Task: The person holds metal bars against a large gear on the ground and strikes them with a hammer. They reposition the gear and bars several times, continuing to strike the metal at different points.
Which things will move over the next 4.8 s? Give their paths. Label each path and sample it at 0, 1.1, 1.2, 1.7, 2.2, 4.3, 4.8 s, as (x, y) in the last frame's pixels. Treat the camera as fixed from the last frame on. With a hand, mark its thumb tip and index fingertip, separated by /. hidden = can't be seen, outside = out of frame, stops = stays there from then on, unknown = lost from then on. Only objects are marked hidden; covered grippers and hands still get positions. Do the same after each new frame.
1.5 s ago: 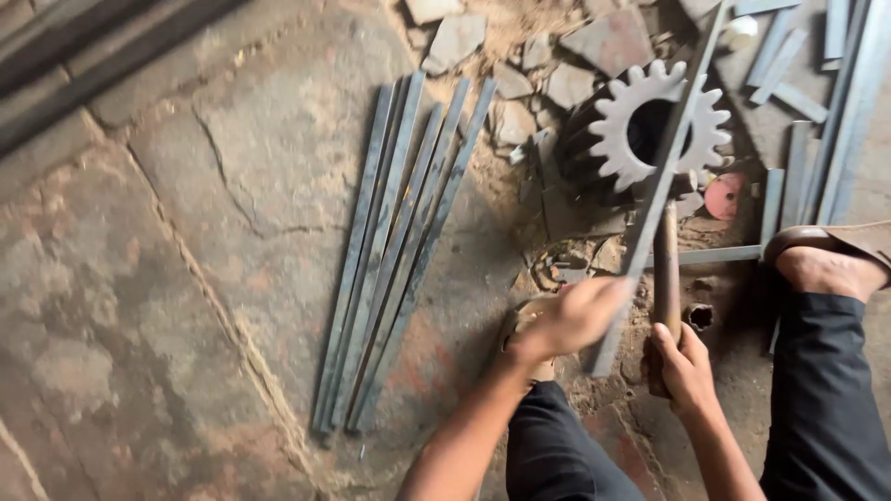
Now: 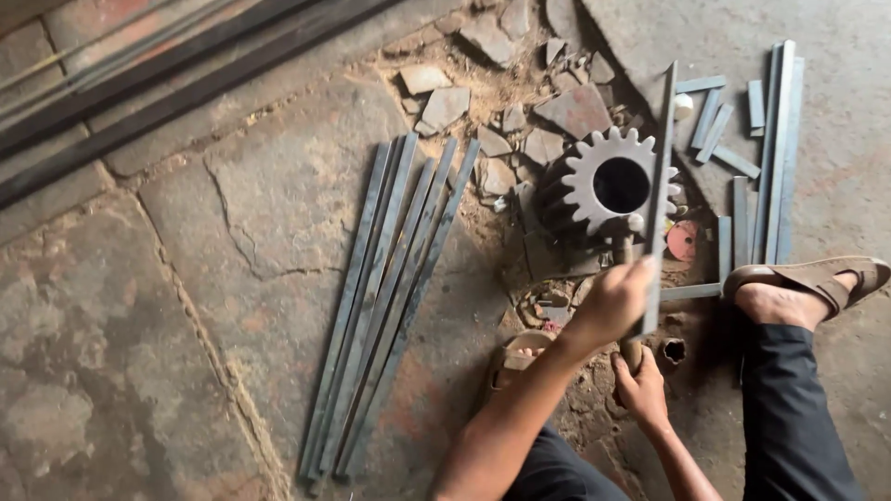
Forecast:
wooden-handled hammer: (628, 299) (695, 239) (660, 229) (673, 256) (644, 339) hidden hidden
long flat steel bar: (660, 198) (644, 145) (646, 151) (625, 183) (687, 180) hidden outside
left hand: (643, 261)/(646, 296) (560, 278)/(555, 293) (558, 282)/(557, 302) (541, 321)/(535, 331) (669, 253)/(678, 280) unknown
right hand: (614, 354)/(622, 354) (653, 299)/(659, 297) (637, 308)/(648, 304) (654, 314)/(655, 322) (626, 359)/(635, 364) (559, 366)/(585, 321) (703, 269)/(662, 272)

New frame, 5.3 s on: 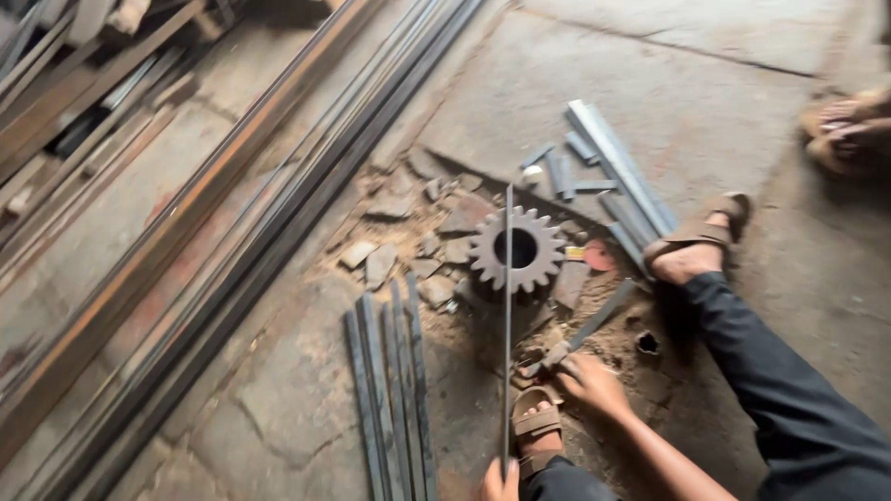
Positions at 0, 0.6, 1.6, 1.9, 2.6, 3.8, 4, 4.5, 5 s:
wooden-handled hammer: (574, 370) (618, 448) (672, 257) (550, 217) (575, 321) (579, 343) (586, 322) (686, 254) (603, 277)
long flat steel bar: (508, 334) (539, 271) (507, 316) (505, 318) (518, 305) (521, 303) (512, 316) (523, 361) (514, 322)
left hand: (517, 473)/(519, 489) (559, 300)/(572, 304) (501, 475)/(496, 482) (504, 478)/(500, 488) (520, 444)/(522, 446) (538, 393)/(544, 389) (511, 462)/(502, 466) (516, 497)/outside (521, 469)/(527, 476)
right hand: (562, 376)/(567, 354) (638, 499)/(649, 483) (585, 273)/(589, 274) (563, 293)/(567, 290) (584, 370)/(595, 375) (603, 399)/(609, 404) (606, 376)/(612, 385) (597, 255)/(596, 244) (607, 330)/(614, 347)

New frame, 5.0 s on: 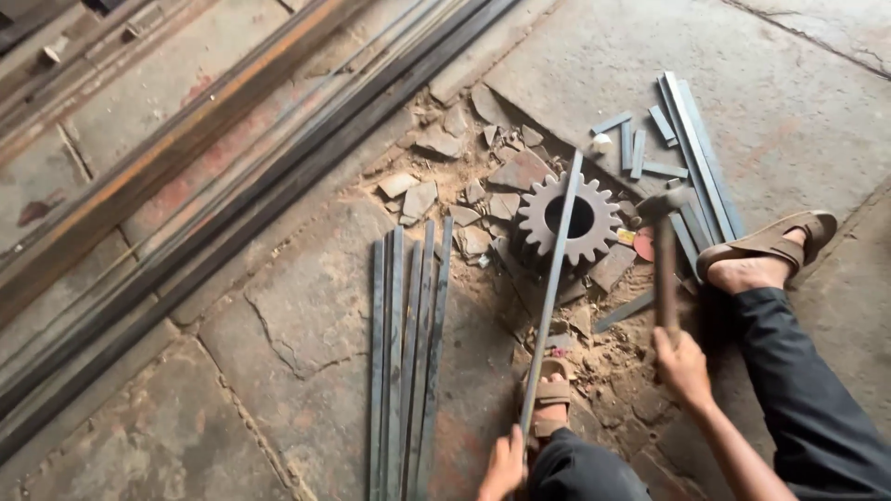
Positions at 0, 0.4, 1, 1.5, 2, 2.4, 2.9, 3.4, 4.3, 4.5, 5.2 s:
wooden-handled hammer: (665, 271) (623, 349) (631, 364) (633, 378) (616, 340) (641, 277) (645, 238) (625, 352) (619, 322) (628, 307) (621, 296)
long flat steel bar: (551, 295) (592, 263) (616, 234) (613, 227) (579, 274) (562, 277) (560, 273) (606, 251) (590, 253) (573, 268) (581, 229)
left hand: (522, 434)/(525, 442) (598, 332)/(609, 335) (624, 266)/(639, 287) (613, 251)/(633, 271) (573, 346)/(582, 353) (528, 402)/(541, 433) (537, 403)/(541, 427) (612, 297)/(626, 314) (606, 308)/(606, 331) (563, 366)/(573, 383) (566, 345)/(579, 353)
right hand: (654, 326)/(655, 345) (626, 381)/(642, 388) (630, 396)/(641, 404) (628, 402)/(639, 413) (626, 396)/(627, 396) (644, 352)/(645, 364) (629, 304)/(636, 303) (620, 376)/(636, 376) (628, 372)/(632, 387) (637, 352)/(638, 369) (626, 343)/(639, 347)

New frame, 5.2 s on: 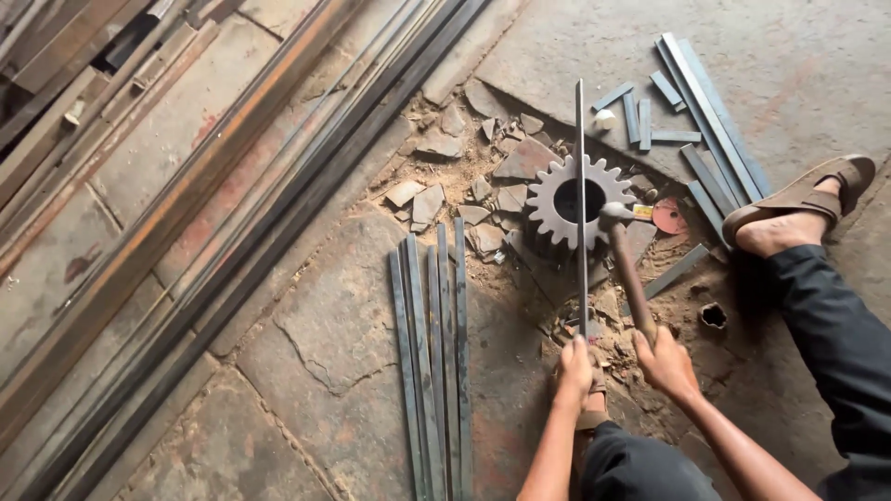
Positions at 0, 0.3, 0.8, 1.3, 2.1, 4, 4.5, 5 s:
wooden-handled hammer: (629, 281) (642, 309) (632, 324) (638, 227) (643, 373) (660, 373) stops
long flat steel bar: (582, 216) (608, 216) (592, 199) (577, 193) (517, 296) (476, 369) stops
long flat steel bar: (713, 118) (713, 118) (713, 118) (713, 118) (713, 118) (745, 152) (752, 162) (775, 202)
long blue-grey steel strip: (702, 122) (702, 122) (702, 122) (702, 122) hidden (694, 175) (725, 179) (727, 194)
long blue-grey steel strip: (727, 118) (727, 118) (727, 118) (727, 118) hidden (720, 169) (735, 179) (742, 192)
left hand: (577, 337)/(592, 344) (620, 271)/(636, 289) (599, 229)/(626, 252) (566, 323)/(573, 332) (515, 431)/(513, 441) unknown
right hand: (638, 331)/(654, 333) (642, 347)/(657, 357) (633, 358)/(650, 368) (649, 304)/(648, 318) (642, 417)/(656, 433) (724, 311)/(767, 289) (697, 322)/(748, 310) (694, 329)/(700, 331)

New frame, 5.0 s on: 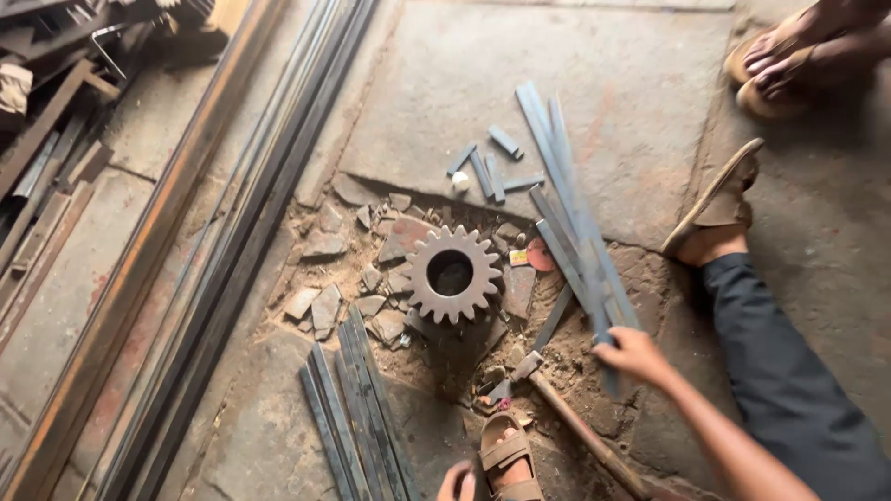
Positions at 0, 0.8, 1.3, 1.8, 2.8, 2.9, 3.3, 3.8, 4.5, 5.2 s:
wooden-handled hammer: (574, 422) (585, 405) (535, 283) (528, 296) (599, 439) (597, 432) (536, 289) (523, 218) (527, 251) (542, 342)
long flat steel bar: (585, 244) (488, 398) (475, 396) (472, 377) (465, 321) (455, 349) (445, 298) (436, 307) (456, 334) (441, 316)
left hand: (479, 456)/(477, 445) outside outside unknown
right hand: (596, 349)/(604, 348) (619, 473)/(626, 452) (570, 376)/(571, 357) (551, 347)/(564, 326) (625, 497)/(636, 470) (622, 489)/(632, 471) (563, 377)/(565, 368) (539, 312)/(543, 310) (527, 318)/(541, 305) (565, 388)/(580, 381)

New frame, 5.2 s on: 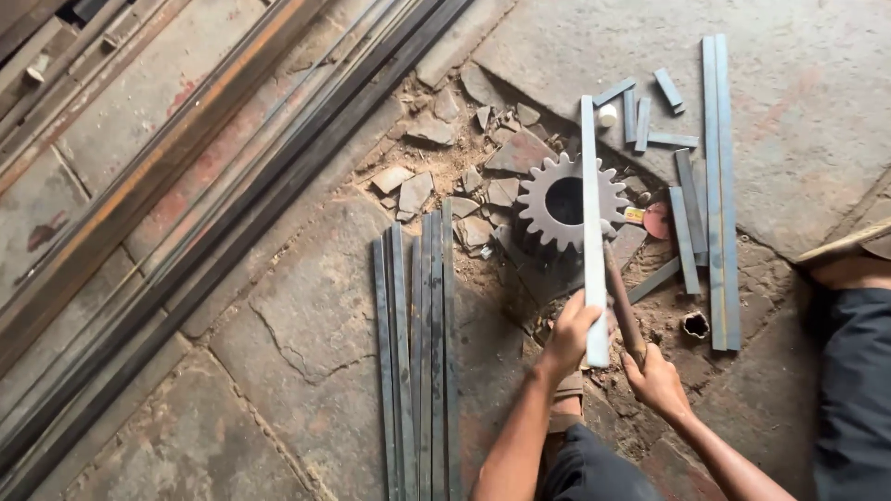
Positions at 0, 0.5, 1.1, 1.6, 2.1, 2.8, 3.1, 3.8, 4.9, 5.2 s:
wooden-handled hammer: (622, 306) (626, 332) (631, 253) (620, 225) (636, 219) (644, 310) (641, 319) (637, 319) (790, 131) (638, 229)
long flat steel bar: (593, 230) (612, 192) (564, 234) (558, 272) (563, 301) (615, 211) (626, 188) (622, 183) (573, 206) (578, 224)
left hand: (597, 308)/(609, 305) (619, 228)/(640, 239) (527, 362)/(521, 361) (525, 415)/(515, 413) (532, 448)/(519, 439) (621, 272)/(634, 274) (635, 229)/(649, 239) (630, 217)/(648, 227) (526, 338)/(520, 338) (526, 354)/(518, 349)
right hand: (626, 355)/(641, 355) (623, 364)/(638, 364) (635, 313)/(637, 324) (630, 283)/(638, 292) (643, 276)/(665, 273) (636, 334)/(644, 346) (637, 342)/(645, 355) (635, 346)/(645, 361) (703, 243)/(688, 240) (641, 283)/(654, 288)

